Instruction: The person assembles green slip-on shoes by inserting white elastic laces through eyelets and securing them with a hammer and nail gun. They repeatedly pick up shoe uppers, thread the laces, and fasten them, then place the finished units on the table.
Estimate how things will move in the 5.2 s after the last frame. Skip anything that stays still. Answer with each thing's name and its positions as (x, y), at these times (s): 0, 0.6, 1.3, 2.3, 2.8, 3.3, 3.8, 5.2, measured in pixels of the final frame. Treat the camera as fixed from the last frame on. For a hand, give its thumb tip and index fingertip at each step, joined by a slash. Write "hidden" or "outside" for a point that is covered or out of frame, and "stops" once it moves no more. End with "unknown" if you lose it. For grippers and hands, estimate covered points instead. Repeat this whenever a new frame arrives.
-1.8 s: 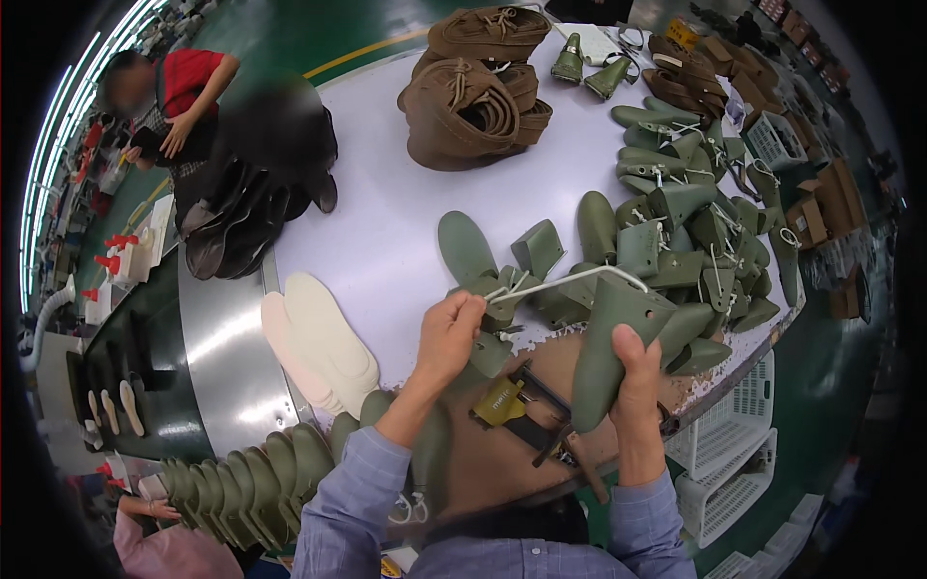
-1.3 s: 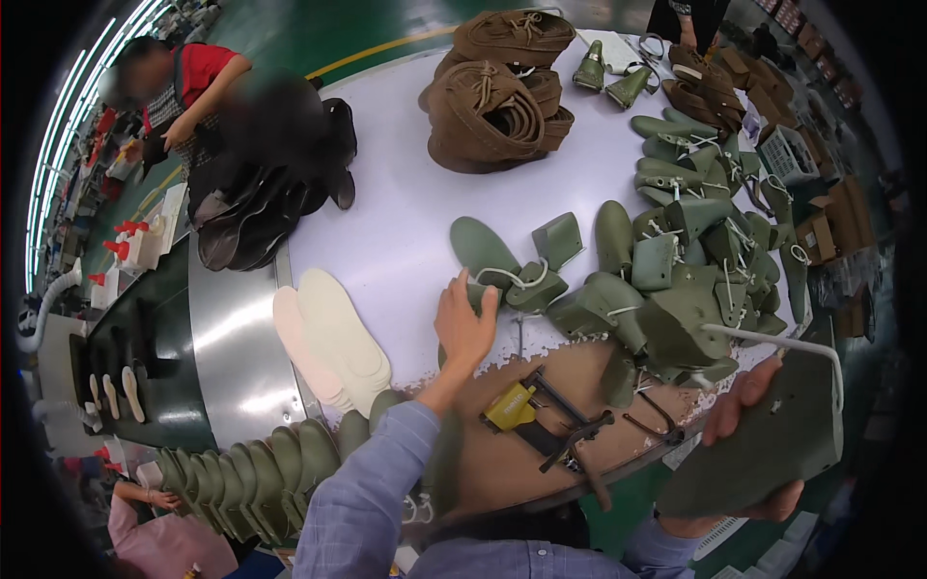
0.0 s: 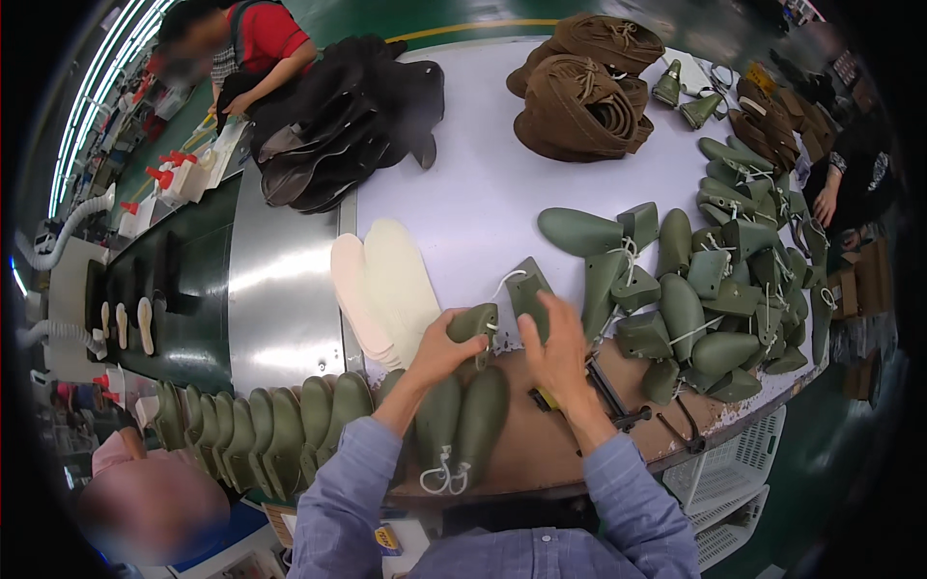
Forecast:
olive green two-piece shoe last with white cord: (472, 326) (538, 319) (523, 365) (530, 365) (528, 373) stops
wooden-handled cobbler's hammer: (620, 426) (620, 426) (620, 426) (594, 520) (574, 516) (573, 511) (579, 505) (591, 509)
left hand: (485, 341)/(473, 314) (538, 390)/(523, 351) (505, 514)/(512, 509) (532, 494)/(527, 488) (536, 496)/(533, 492) stops
right hand: (526, 321)/(545, 291) (570, 394)/(571, 408) (534, 521)/(534, 510) (597, 533)/(603, 513) (582, 526)/(581, 513) (584, 523)/(583, 509) (591, 521)/(590, 503) (593, 526)/(598, 509)

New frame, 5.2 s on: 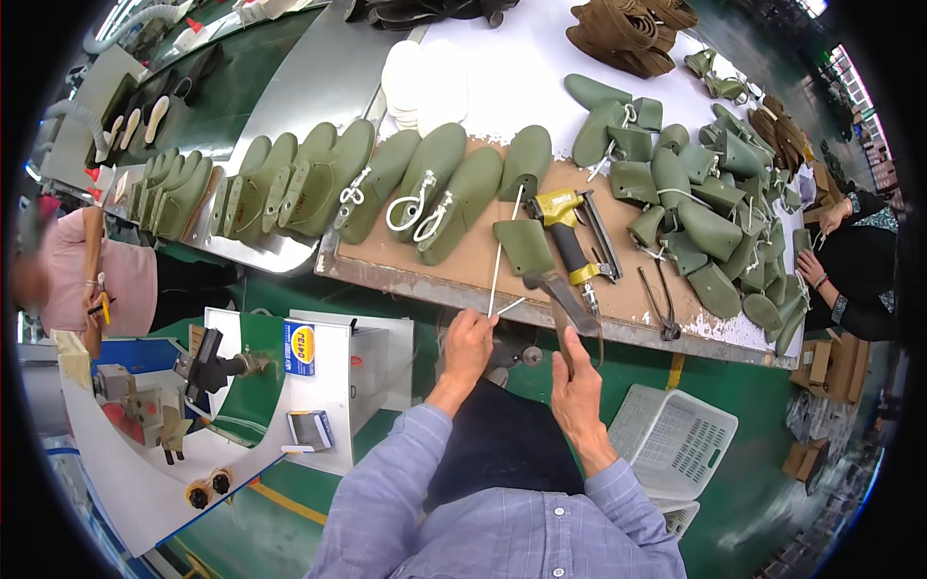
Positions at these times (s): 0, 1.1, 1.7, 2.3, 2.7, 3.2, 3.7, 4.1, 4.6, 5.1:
olive green two-piece shoe last with white cord: (524, 164) (525, 166) (526, 166) (527, 166) (527, 166) (528, 165) (524, 166) (523, 167) (528, 168) (544, 151)
wooden-handled cobbler's hammer: (562, 317) (588, 327) (557, 339) (538, 338) (534, 332) (537, 324) (553, 323) (558, 320) (649, 296) (640, 276)
left hand: (492, 320)/(492, 320) (492, 315)/(488, 304) (488, 317)/(481, 306) (493, 320)/(483, 315) (495, 319)/(485, 316) (492, 314)/(483, 317) (492, 315)/(481, 318) (492, 316)/(478, 318) (496, 313)/(490, 313) (553, 303)/(549, 268)
right hand: (555, 359)/(568, 328) (571, 367)/(589, 341) (549, 376)/(563, 350) (535, 373)/(544, 343) (538, 367)/(542, 337) (542, 365)/(547, 335) (547, 360)/(552, 330) (547, 358)/(551, 328) (634, 335)/(644, 318) (599, 249)/(571, 262)

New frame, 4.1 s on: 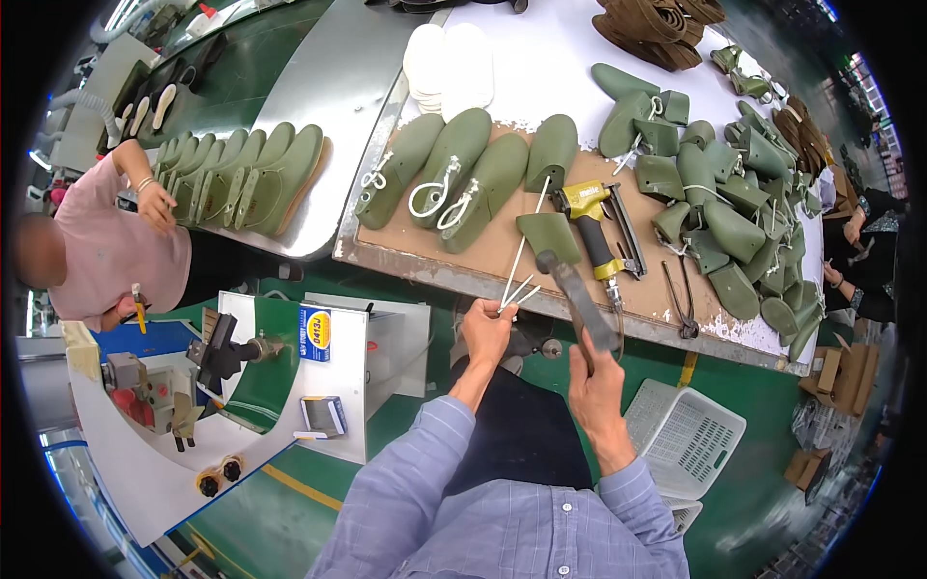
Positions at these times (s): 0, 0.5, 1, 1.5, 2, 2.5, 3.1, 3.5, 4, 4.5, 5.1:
olive green two-piece shoe last with white cord: (550, 155) (557, 156) (585, 134) outside (557, 61) (546, 86) (544, 86) (537, 85) (539, 83) (543, 102) (546, 102)
wooden-handled cobbler's hammer: (582, 314) (672, 294) (665, 273) (665, 273) (665, 273) (665, 273) (665, 273) (665, 273) (665, 273) (665, 273) (695, 229)
left hand: (514, 305)/(499, 307) (518, 303)/(512, 303) (580, 297)/(577, 260) (590, 83)/(585, 51) (558, 148)/(574, 128) (554, 140)/(571, 122) (546, 142)/(568, 127) (551, 138)/(568, 121) stops
right hand: (569, 352)/(575, 322) (655, 333)/(666, 316) (629, 245)/(599, 256) outside (638, 93)/(648, 108) (597, 143)/(598, 154) (592, 150)/(597, 162) (589, 117)/(592, 131) (589, 122)/(591, 125) (608, 146)/(632, 134) (671, 243)/(693, 242)

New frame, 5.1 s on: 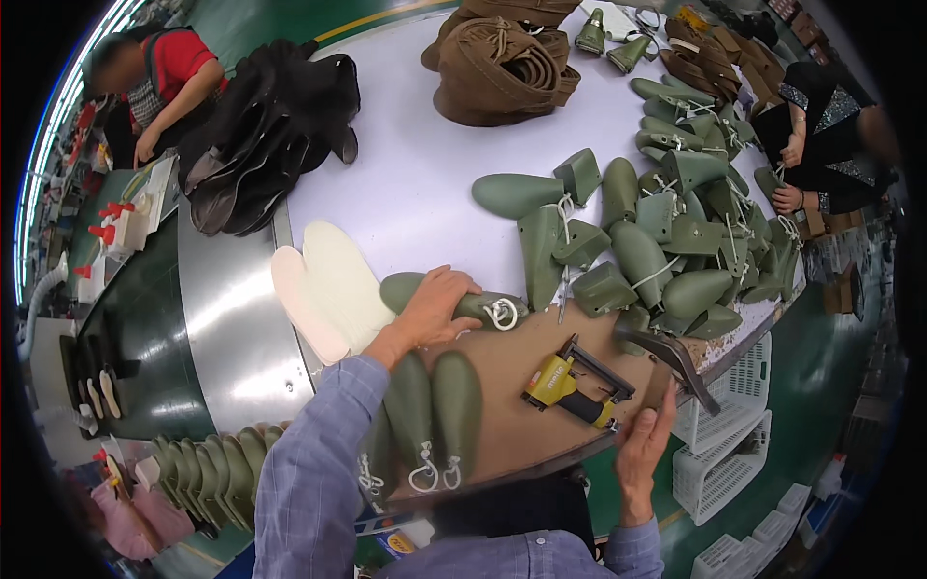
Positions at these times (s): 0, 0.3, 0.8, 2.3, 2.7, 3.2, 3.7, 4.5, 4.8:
olive green two-piece shoe last with white cord: (452, 301) (447, 302) (389, 259) (362, 250) stops
blue-green two-piece shoe last with white cord: (517, 194) (517, 194) (517, 194) (462, 222) (512, 366) (516, 372) (485, 337) (408, 222) (478, 308)
olive green two-piece shoe last with white cord: (542, 255) (542, 255) (542, 255) (542, 255) (542, 255) (519, 281) (544, 234) (574, 177) (574, 177)
wooden-handled cobbler's hammer: (662, 381) (575, 335) (641, 406) hidden (653, 384) stops
left hand: (477, 325)/(478, 292) (475, 331)/(479, 297) (429, 287)/(446, 253) (470, 245)/(465, 211) (537, 337)/(520, 314) (511, 313)/(510, 253) (503, 324)/(487, 281) (440, 276)/(444, 240) (479, 339)/(463, 286)
right hand: (643, 405)/(663, 374) (557, 365)/(570, 329) (635, 419)/(650, 402) (553, 265)/(581, 230) (556, 259)/(584, 223) (508, 355)/(538, 307) (506, 291)/(511, 269) (497, 324)/(508, 315) (486, 305)/(500, 296)

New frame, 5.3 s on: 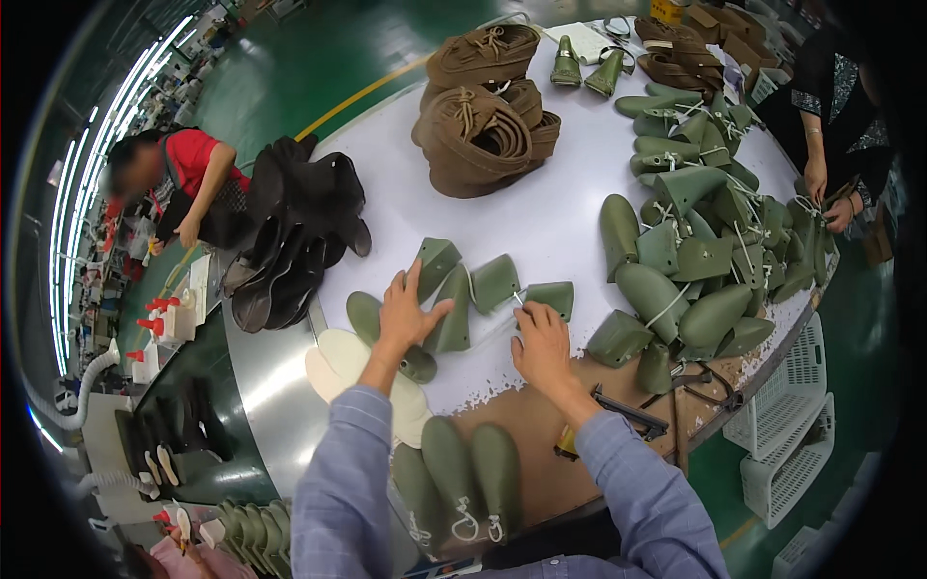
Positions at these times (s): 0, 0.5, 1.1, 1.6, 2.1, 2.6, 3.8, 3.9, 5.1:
blue-green two-piece shoe last with white cord: (435, 269) (462, 282) (507, 363) (473, 393) (483, 383) (478, 405) (537, 445) (551, 454) hidden
wooden-handled cobbler's hammer: (681, 420) (681, 420) (681, 420) (681, 420) (681, 420) (681, 420) (677, 408) (679, 407) (657, 529)
left hand: (445, 301)/(412, 258) (479, 318)/(459, 290) (500, 384)/(499, 338) (545, 373)/(509, 337) (553, 361)/(525, 333) (559, 406)/(553, 373) (515, 471)/(514, 472) (518, 476)/(517, 477) (586, 516)/(584, 519)
right hand: (520, 333)/(518, 305) (539, 336)/(544, 330) (533, 318)/(530, 291) (541, 399)/(536, 387) (564, 352)/(566, 355) (577, 381)/(570, 373) (670, 445)/(683, 421) (672, 444)/(683, 420) (652, 552)/(665, 528)

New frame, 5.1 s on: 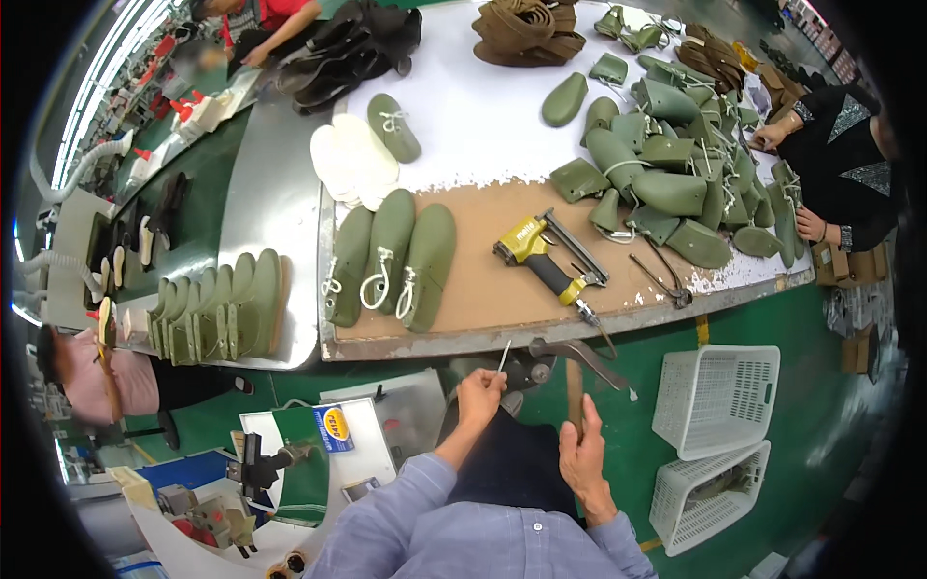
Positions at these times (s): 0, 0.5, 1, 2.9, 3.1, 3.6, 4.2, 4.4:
blue-green two-piece shoe last with white cord: hidden hidden hidden (430, 437) (388, 298) (461, 119) (488, 137) (483, 156)
wooden-handled cobbler's hammer: (575, 382) (535, 364) (536, 353) (618, 298) (622, 300) (624, 309) stops
left hand: (498, 369)/(495, 376) (499, 355)/(494, 363) (497, 357)/(492, 361) (318, 332)/(292, 326) (213, 187)/(224, 179) (459, 85)/(449, 87) (471, 178)/(474, 138) (475, 208)/(489, 175)
right hand: (563, 426)/(584, 397) (534, 393)/(536, 372) (548, 383)/(548, 362) (607, 330)/(618, 308) (585, 312)/(595, 292) (555, 279)/(569, 259) (546, 149)/(540, 145) (524, 130)/(516, 129)

